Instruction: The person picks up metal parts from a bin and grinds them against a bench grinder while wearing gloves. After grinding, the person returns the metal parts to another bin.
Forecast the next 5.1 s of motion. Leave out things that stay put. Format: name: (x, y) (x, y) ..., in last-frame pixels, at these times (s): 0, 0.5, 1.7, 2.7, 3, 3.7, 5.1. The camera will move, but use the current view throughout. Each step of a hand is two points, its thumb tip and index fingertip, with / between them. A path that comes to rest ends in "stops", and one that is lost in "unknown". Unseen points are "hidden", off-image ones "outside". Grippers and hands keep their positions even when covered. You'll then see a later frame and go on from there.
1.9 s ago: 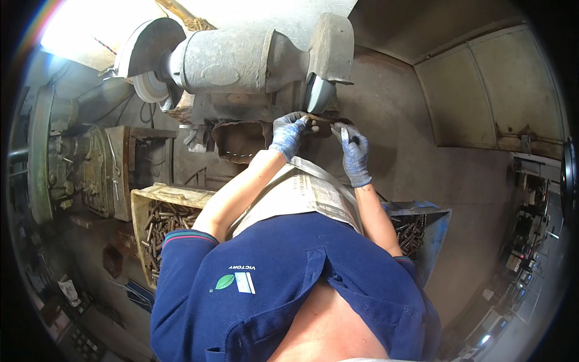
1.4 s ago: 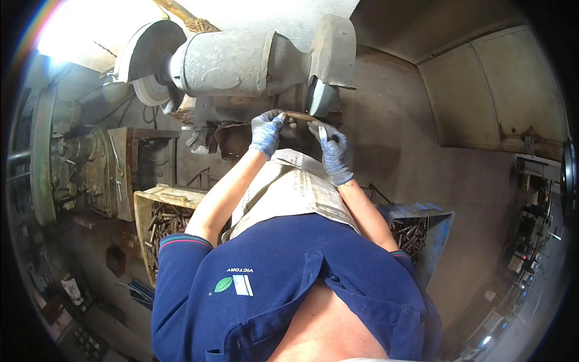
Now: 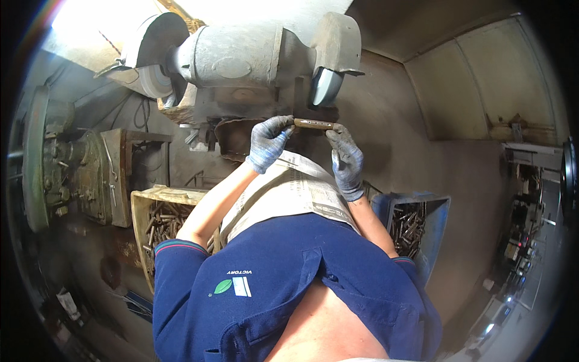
metal rod with holes: (314, 124) (365, 162) hidden hidden hidden hidden hidden
metal rod with holes: hidden hidden hidden (254, 172) (273, 174) (288, 147) (327, 114)
left hand: (291, 129)/(292, 120) (318, 149)/(318, 142) (180, 247)/(176, 240) (245, 182)/(241, 171) (274, 169)/(281, 157) (295, 152)/(298, 139) (313, 114)/(315, 113)
right hand: (331, 149)/(329, 134) (366, 188)/(375, 176) (320, 165)/(315, 158) (283, 178)/(275, 169) (299, 177)/(287, 172) (308, 161)/(304, 156) (347, 128)/(343, 120)

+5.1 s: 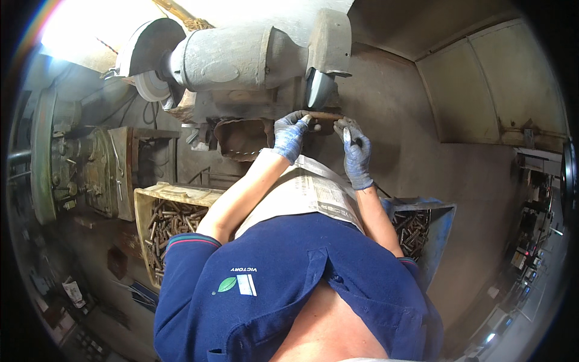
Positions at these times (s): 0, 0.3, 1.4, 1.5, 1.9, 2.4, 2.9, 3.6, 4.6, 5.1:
metal rod with holes: (324, 116) (324, 113) (308, 111) (305, 110) (296, 111) (309, 128) (316, 129) (319, 114) (315, 112) (299, 110)
left hand: (309, 115)/(312, 114) (307, 112)/(309, 111) (295, 108)/(296, 109) (291, 107)/(293, 107) (281, 112)/(284, 111) (285, 131)/(288, 125) (296, 124)/(297, 126) (304, 113)/(305, 113) (301, 108)/(302, 109) (284, 110)/(286, 109)
right hand: (344, 130)/(340, 122) (341, 125)/(335, 119) (330, 119)/(321, 118) (326, 118)/(318, 117) (320, 125)/(314, 118) (323, 164)/(328, 140) (330, 161)/(331, 140) (336, 129)/(334, 122) (332, 122)/(326, 120) (318, 127)/(314, 118)

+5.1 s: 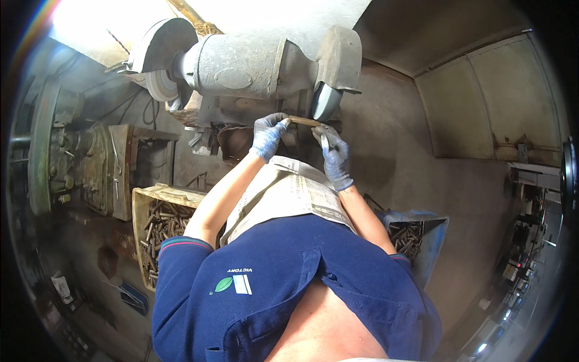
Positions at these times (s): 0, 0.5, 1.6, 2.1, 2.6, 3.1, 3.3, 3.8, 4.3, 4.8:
metal rod with holes: (304, 121) (332, 157) hidden hidden hidden hidden hidden hidden hidden hidden
metal rod with holes: hidden hidden hidden hidden hidden (226, 181) (256, 171) (292, 166) (294, 161) (308, 143)
left hand: (289, 120)/(291, 119) (312, 154)/(315, 145) (211, 174)/(210, 167) (188, 232)/(184, 225) (193, 226)/(189, 225) (204, 182)/(209, 178) (235, 162)/(244, 160) (290, 160)/(295, 151) (283, 148)/(288, 140) (290, 141)/(292, 136)
right hand: (321, 138)/(318, 130) (327, 195)/(343, 173) (329, 189)/(329, 184) (312, 175)/(308, 167) (318, 180)/(314, 172) (280, 194)/(271, 178) (281, 201)/(274, 184) (296, 187)/(298, 173) (309, 177)/(306, 171) (318, 166)/(318, 153)

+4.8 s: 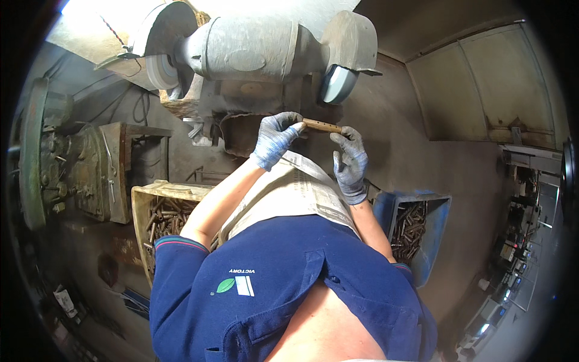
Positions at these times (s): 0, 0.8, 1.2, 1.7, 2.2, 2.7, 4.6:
metal rod with holes: (322, 126) (334, 112) (312, 106) (325, 109) (308, 104) (325, 120) (324, 110)
left hand: (303, 125)/(304, 120) (320, 109)/(322, 108) (300, 105)/(302, 105) (312, 105)/(313, 106) (292, 104)/(294, 104) (300, 118)/(303, 116) (312, 106)/(313, 108)
right hand: (334, 149)/(333, 136) (348, 123)/(347, 118) (329, 120)/(329, 115) (341, 120)/(336, 118) (327, 120)/(323, 112) (336, 153)/(342, 131) (341, 122)/(337, 120)

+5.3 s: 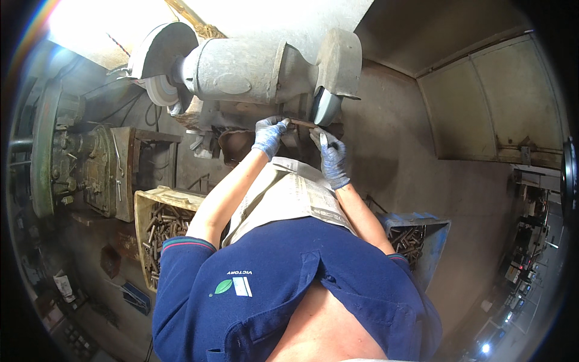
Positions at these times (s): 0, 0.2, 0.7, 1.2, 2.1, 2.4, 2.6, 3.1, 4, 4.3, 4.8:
metal rod with holes: (303, 124) (304, 129) (320, 161) (338, 173) (333, 152) (323, 147) (320, 145) (319, 138) (316, 131) (310, 131) (381, 187)
left hand: (288, 120)/(290, 120) (286, 129)/(288, 127) (298, 160)/(300, 152) (310, 166)/(312, 158) (312, 154)/(315, 147) (303, 149)/(305, 144) (300, 148)/(302, 143) (304, 138)/(306, 138) (304, 127)/(306, 127) (295, 129)/(297, 127) (325, 163)/(326, 155)
right hand: (320, 136)/(316, 131) (320, 147)/(318, 138) (322, 199)/(333, 175) (339, 205)/(348, 188) (343, 173)/(345, 162) (339, 166)/(336, 155) (336, 164)/(334, 153) (333, 154)/(333, 147) (334, 145)/(330, 139) (327, 147)/(326, 139) (375, 217)/(390, 200)

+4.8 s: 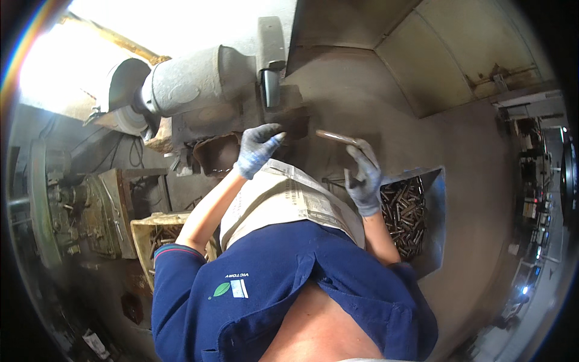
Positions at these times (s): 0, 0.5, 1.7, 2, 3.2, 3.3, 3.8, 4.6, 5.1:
metal rod with holes: hidden hidden hidden (175, 227) (237, 167) (247, 156) (261, 137) (277, 112) (266, 114)
left hand: (281, 136)/(281, 130) (227, 158)/(228, 155) (187, 239)/(185, 237) (163, 222)/(164, 216) (235, 149)/(240, 146) (227, 152)/(231, 148) (247, 142)/(247, 137) (265, 114)/(267, 114) (256, 116)/(258, 116)
right hand: (342, 168)/(352, 148) (393, 192)/(394, 189) (301, 159)/(298, 157) (294, 162)/(289, 159) (263, 159)/(254, 165) (275, 151)/(262, 157) (287, 140)/(277, 142) (294, 123)/(292, 114) (282, 123)/(281, 116)

